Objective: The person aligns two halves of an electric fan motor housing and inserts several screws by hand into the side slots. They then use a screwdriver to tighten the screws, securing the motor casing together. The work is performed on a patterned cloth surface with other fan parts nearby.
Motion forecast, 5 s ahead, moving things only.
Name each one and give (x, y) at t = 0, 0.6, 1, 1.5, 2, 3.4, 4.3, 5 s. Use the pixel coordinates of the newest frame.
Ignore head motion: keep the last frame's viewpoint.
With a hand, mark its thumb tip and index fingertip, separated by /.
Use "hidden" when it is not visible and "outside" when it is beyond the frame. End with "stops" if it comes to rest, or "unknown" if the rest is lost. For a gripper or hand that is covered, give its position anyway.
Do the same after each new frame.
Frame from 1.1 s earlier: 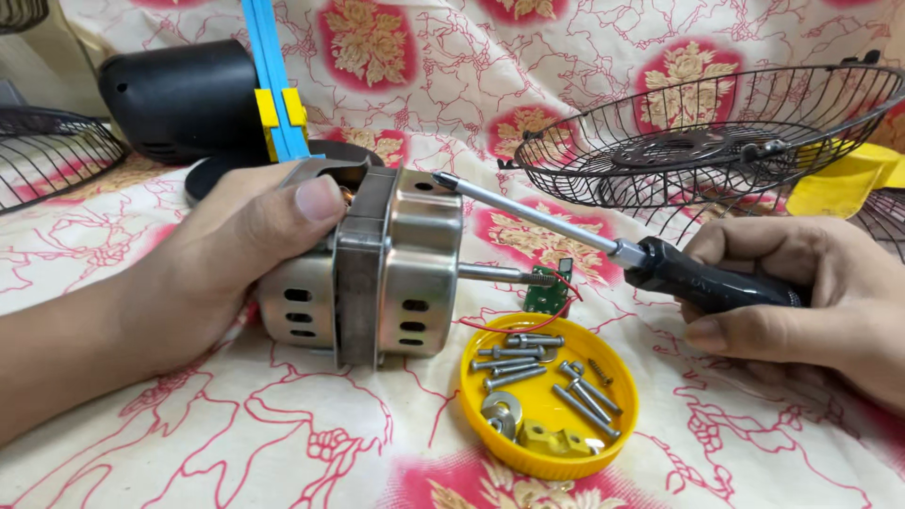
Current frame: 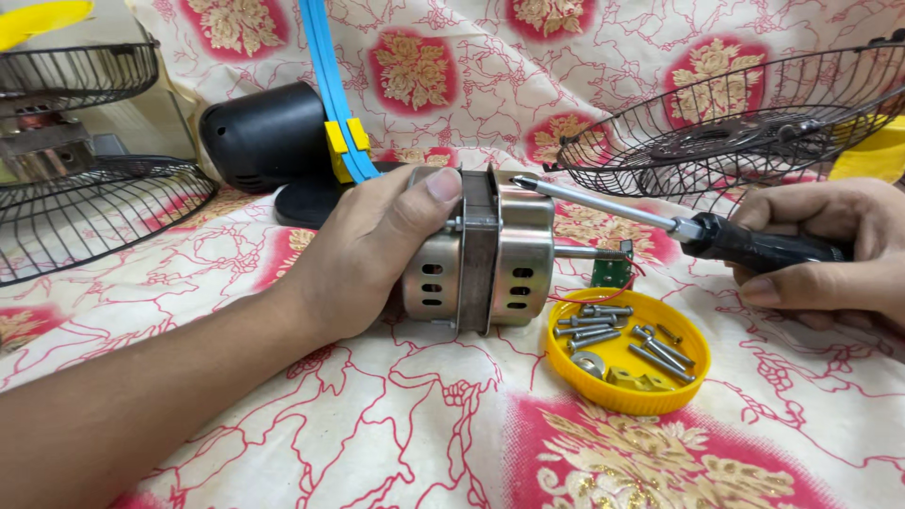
silver metal fan motor: (478, 254) (499, 263) (475, 222) (450, 244) (454, 271) (463, 272) stops
black-handled screwdriver: (696, 233) (809, 223) (747, 179) (646, 217) (643, 239) (702, 206) (671, 182) (663, 183)
left hand: (442, 176)/(460, 218) (457, 228)/(451, 196) (422, 179)/(423, 172) (426, 197)/(443, 195) (431, 219)/(466, 228) (437, 245)/(439, 189) (439, 245)/(425, 171) (441, 248)/(428, 174)
right hand: (748, 294)/(755, 262) (850, 297)/(847, 241) (830, 274)/(819, 224) (708, 283)/(688, 257) (713, 300)/(688, 265) (780, 279)/(774, 194) (821, 190)/(781, 151) (812, 220)/(807, 160)

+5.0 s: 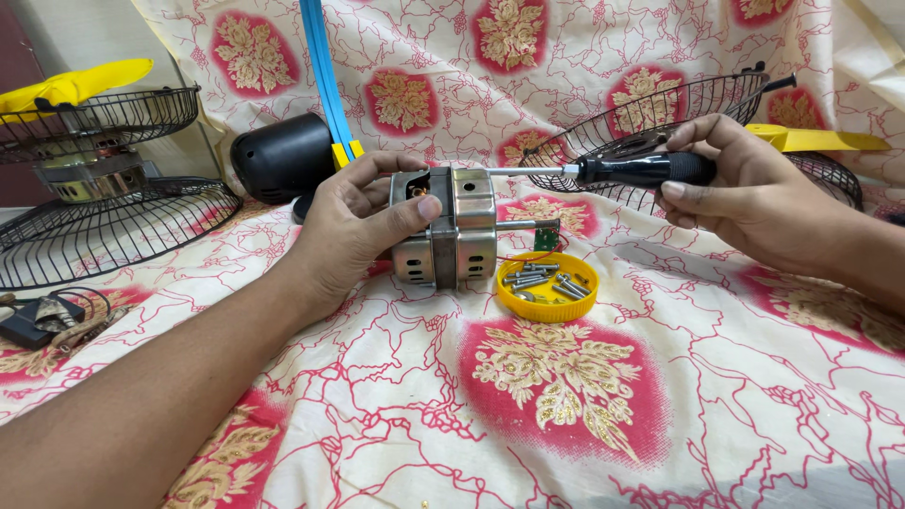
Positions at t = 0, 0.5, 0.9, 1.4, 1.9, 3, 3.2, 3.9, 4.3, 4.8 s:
silver metal fan motor: (444, 229) (452, 228) (449, 229) (450, 234) (449, 240) (444, 275) (448, 273) (447, 273) stops
black-handled screwdriver: (583, 170) (587, 172) (594, 166) (597, 167) (611, 174) (639, 241) (644, 242) (643, 245) (638, 243) (634, 253)
left hand: (430, 207)/(421, 169) (436, 215)/(427, 183) (436, 240)/(426, 179) (440, 256)/(423, 180) (445, 292)/(428, 191) (414, 261)/(428, 253) (411, 262)/(418, 259) (413, 258)/(418, 247) (411, 255)/(410, 254) (411, 253)/(412, 250)
right hand: (673, 186)/(670, 148) (684, 166)/(667, 153) (694, 152)/(674, 147) (710, 132)/(675, 144) (718, 182)/(697, 155) (776, 242)/(764, 222) (797, 218)/(753, 222) (791, 225)/(753, 224) (791, 220)/(752, 225) (766, 273)/(733, 240)

